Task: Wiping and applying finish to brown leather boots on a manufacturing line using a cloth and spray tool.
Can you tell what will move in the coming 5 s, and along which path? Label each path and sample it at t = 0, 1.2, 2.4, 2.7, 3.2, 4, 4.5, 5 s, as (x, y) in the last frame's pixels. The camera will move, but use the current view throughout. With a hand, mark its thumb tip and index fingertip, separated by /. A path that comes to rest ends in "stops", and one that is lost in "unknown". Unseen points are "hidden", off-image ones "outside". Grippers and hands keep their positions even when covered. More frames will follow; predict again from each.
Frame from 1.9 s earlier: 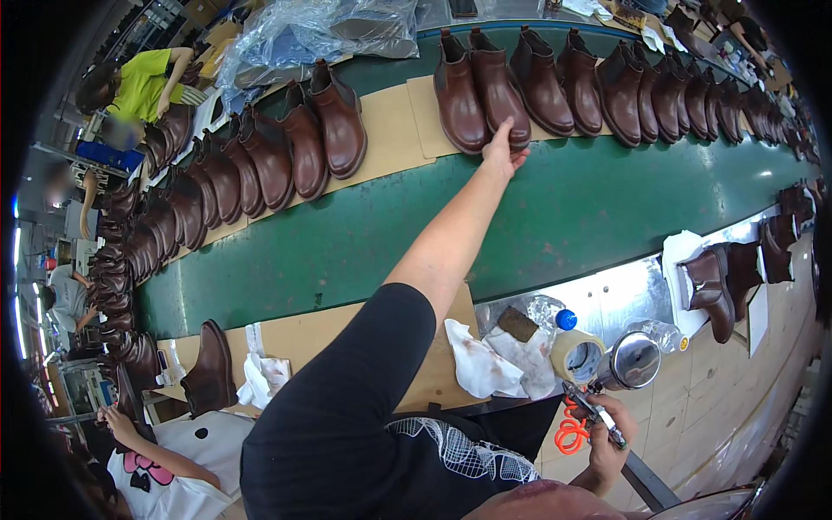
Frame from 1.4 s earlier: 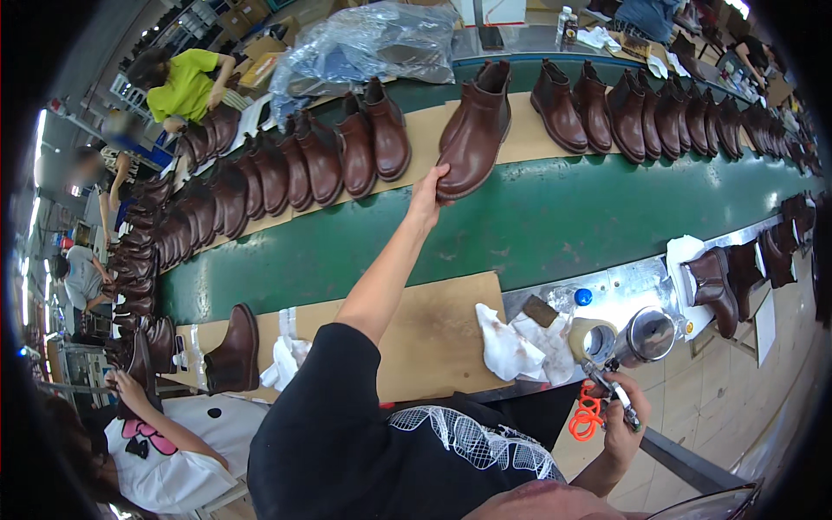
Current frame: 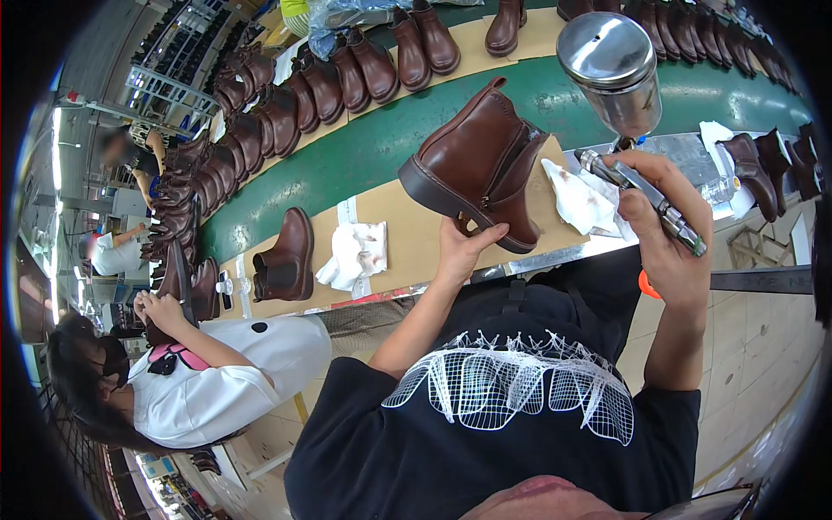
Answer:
metal spray gun with cup: (624, 140) (572, 209) (590, 197) (591, 196) (610, 175) (613, 171) (608, 198) (595, 211)
left hand: (505, 230)/(479, 192) (508, 220)/(475, 184) (504, 219)/(480, 188) (502, 221)/(478, 188) (494, 226)/(479, 193) (486, 222)/(483, 197) (488, 217)/(469, 184) (492, 218)/(468, 184)
right hand: (619, 190)/(619, 164) (564, 264)/(569, 233) (586, 248)/(590, 222) (581, 244)/(586, 221) (607, 222)/(609, 198) (604, 215)/(608, 192) (599, 245)/(602, 221) (584, 258)/(586, 235)

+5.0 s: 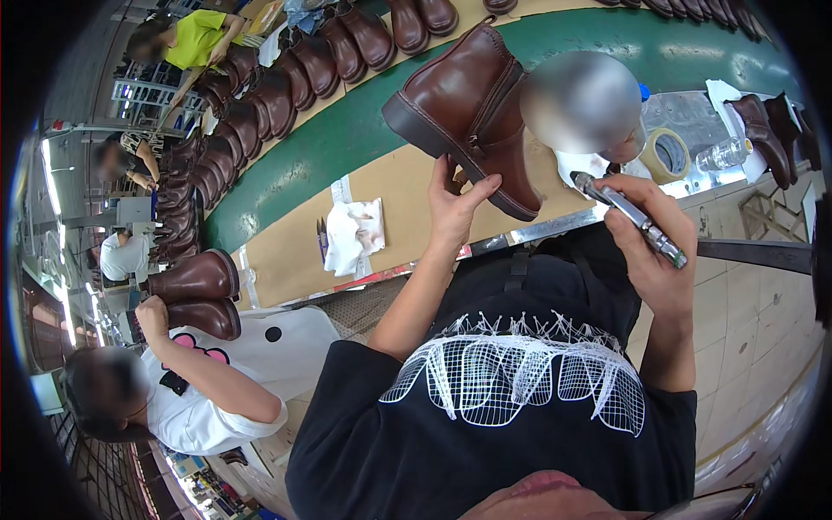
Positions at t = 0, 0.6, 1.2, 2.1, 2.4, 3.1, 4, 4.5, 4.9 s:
brown leather ankle boot: (468, 117) (481, 145) (465, 137) (485, 145) (482, 147) (474, 143) (477, 168) (479, 172) (465, 175)
metal spray gun with cup: (611, 165) (600, 166) (570, 176) (632, 145) (633, 153) (581, 183) (639, 139) (615, 141) (598, 174)
left hand: (498, 180)/(469, 146) (454, 163)/(489, 150) (496, 184)/(468, 160) (458, 179)/(490, 172) (448, 175)/(490, 166) (456, 176)/(484, 163) (449, 175)/(495, 167) (445, 180)/(501, 175) (443, 181)/(495, 178)
right hand: (602, 217)/(603, 192) (599, 216)/(602, 190) (564, 228)/(569, 201) (620, 199)/(623, 175) (616, 203)/(623, 180) (575, 242)/(578, 211) (623, 192)/(627, 168) (605, 197)/(612, 170) (586, 231)/(594, 202)

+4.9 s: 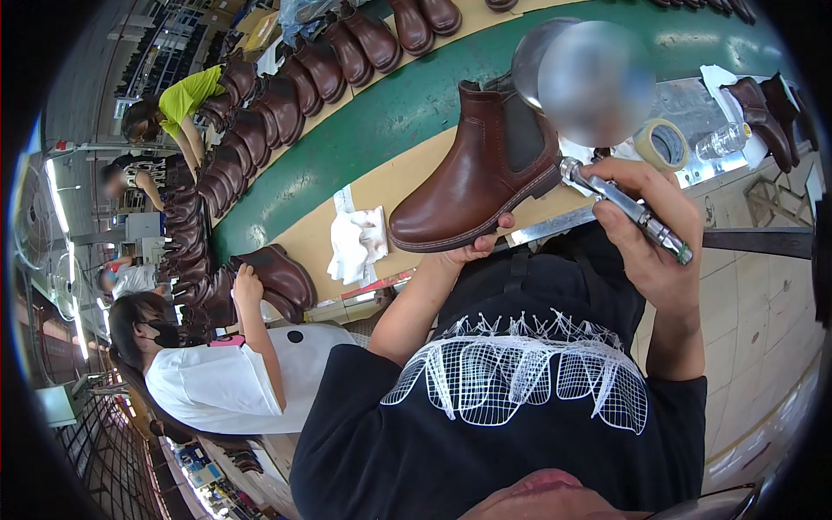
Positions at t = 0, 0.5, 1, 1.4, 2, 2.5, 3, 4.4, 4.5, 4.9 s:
brown leather ankle boot: (474, 169) (465, 170) (457, 166) (454, 171) (464, 178) (463, 179) (472, 185) (479, 147) stops
metal spray gun with cup: (601, 153) (583, 196) (590, 190) (589, 197) (622, 158) (612, 172) (642, 134) (620, 113) (613, 105) (616, 102)
left hand: (453, 176)/(504, 170) (450, 176)/(503, 173) (440, 178)/(495, 173) (436, 184)/(486, 184) (432, 185)/(484, 177) (432, 190)/(488, 188) (435, 195)/(483, 186) (448, 170)/(495, 159) (443, 170)/(490, 159) (456, 161)/(505, 151)
right hand: (594, 209)/(599, 180) (583, 257)/(587, 224) (587, 246)/(592, 217) (587, 249)/(593, 220) (613, 217)/(621, 182) (609, 232)/(614, 199) (626, 184)/(631, 151) (623, 180)/(620, 147) (616, 174)/(616, 140) (617, 158)/(614, 132)

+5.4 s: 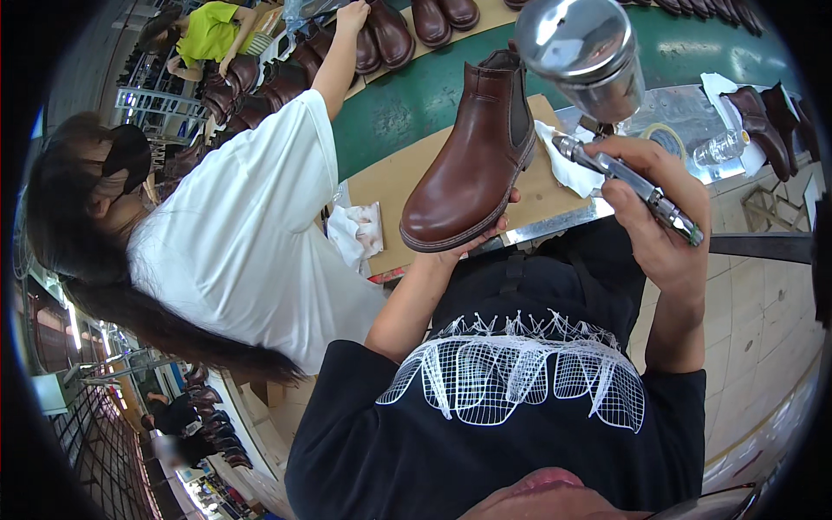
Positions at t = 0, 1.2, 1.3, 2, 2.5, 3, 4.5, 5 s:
brown leather ankle boot: (472, 159) (511, 118) (510, 117) (542, 72) outside outside stops
brown leather ankle boot: (516, 4) (516, 4) (516, 4) (516, 4) (516, 4) outside outside outside
metal spray gun with cup: (605, 126) (621, 139) (618, 138) (678, 125) (678, 128) (670, 124) (697, 105) (674, 104)
left hand: (450, 169)/(505, 165) (481, 137)/(528, 137) (481, 136)/(529, 137) (505, 92)/(545, 104) outside/(582, 4) outside/(533, 10) (525, 68)/(542, 80) (494, 28)/(487, 42)
right hand: (604, 190)/(604, 156) (622, 192)/(624, 164) (621, 191)/(622, 163) (681, 162)/(670, 143) (680, 153)/(670, 142) (675, 144)/(665, 139) (700, 149)/(687, 117) (678, 138)/(664, 119)

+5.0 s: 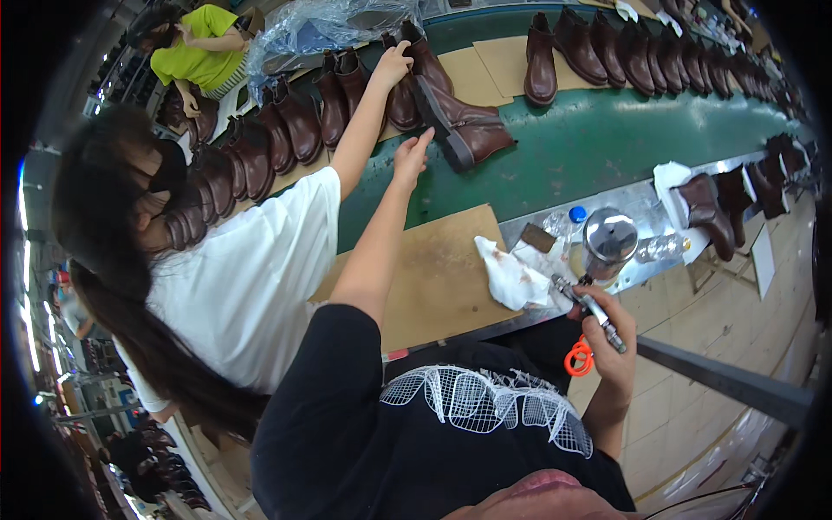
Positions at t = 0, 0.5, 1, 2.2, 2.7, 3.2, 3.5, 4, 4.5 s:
brown leather ankle boot: (464, 130) (462, 88) (433, 143) (422, 241) (437, 270) (439, 271) (426, 275) (422, 265) (437, 271)
metal spray gun with cup: (595, 279) (608, 276) (597, 290) (582, 272) (563, 279) (536, 317) (507, 334) (511, 333) (548, 320)
left hand: (435, 133)/(427, 142) (469, 120)/(441, 95) (411, 163)/(405, 175) (459, 283)/(442, 242) (473, 312)/(450, 264) (476, 316)/(454, 267) (476, 317)/(456, 271) (471, 317)/(454, 273) (466, 323)/(453, 281)
right hand: (588, 320)/(581, 293) (599, 313)/(592, 290) (588, 327)/(580, 303) (568, 331)/(567, 289) (544, 330)/(548, 298) (516, 366)/(528, 332) (491, 385)/(502, 354) (495, 381)/(504, 354) (529, 363)/(538, 339)

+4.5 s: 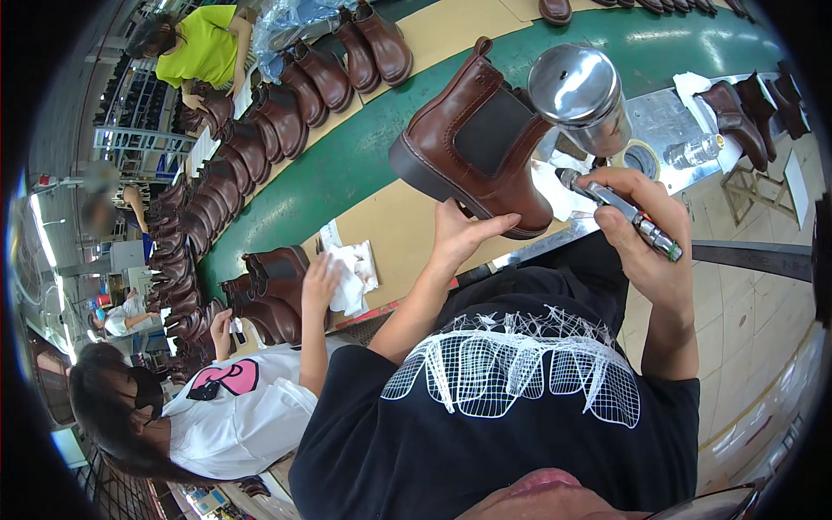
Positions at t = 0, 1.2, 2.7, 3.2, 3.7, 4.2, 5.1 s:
brown leather ankle boot: (474, 146) (468, 190) (456, 185) (468, 198) (461, 202) (473, 206) (479, 234)
metal spray gun with cup: (601, 161) (611, 129) (590, 205) (620, 178) (619, 155) (676, 192) (640, 171)
left hand: (516, 221)/(494, 182) (426, 187)/(475, 181) (449, 195)/(504, 212) (445, 203)/(505, 233) (449, 206)/(503, 229) (447, 203)/(496, 203) (445, 238)/(483, 238)
right hand: (593, 215)/(596, 188) (607, 182)/(604, 157) (581, 265)/(585, 234) (613, 230)/(613, 202) (616, 185)/(615, 163) (665, 208)/(666, 186) (633, 193)/(651, 182)

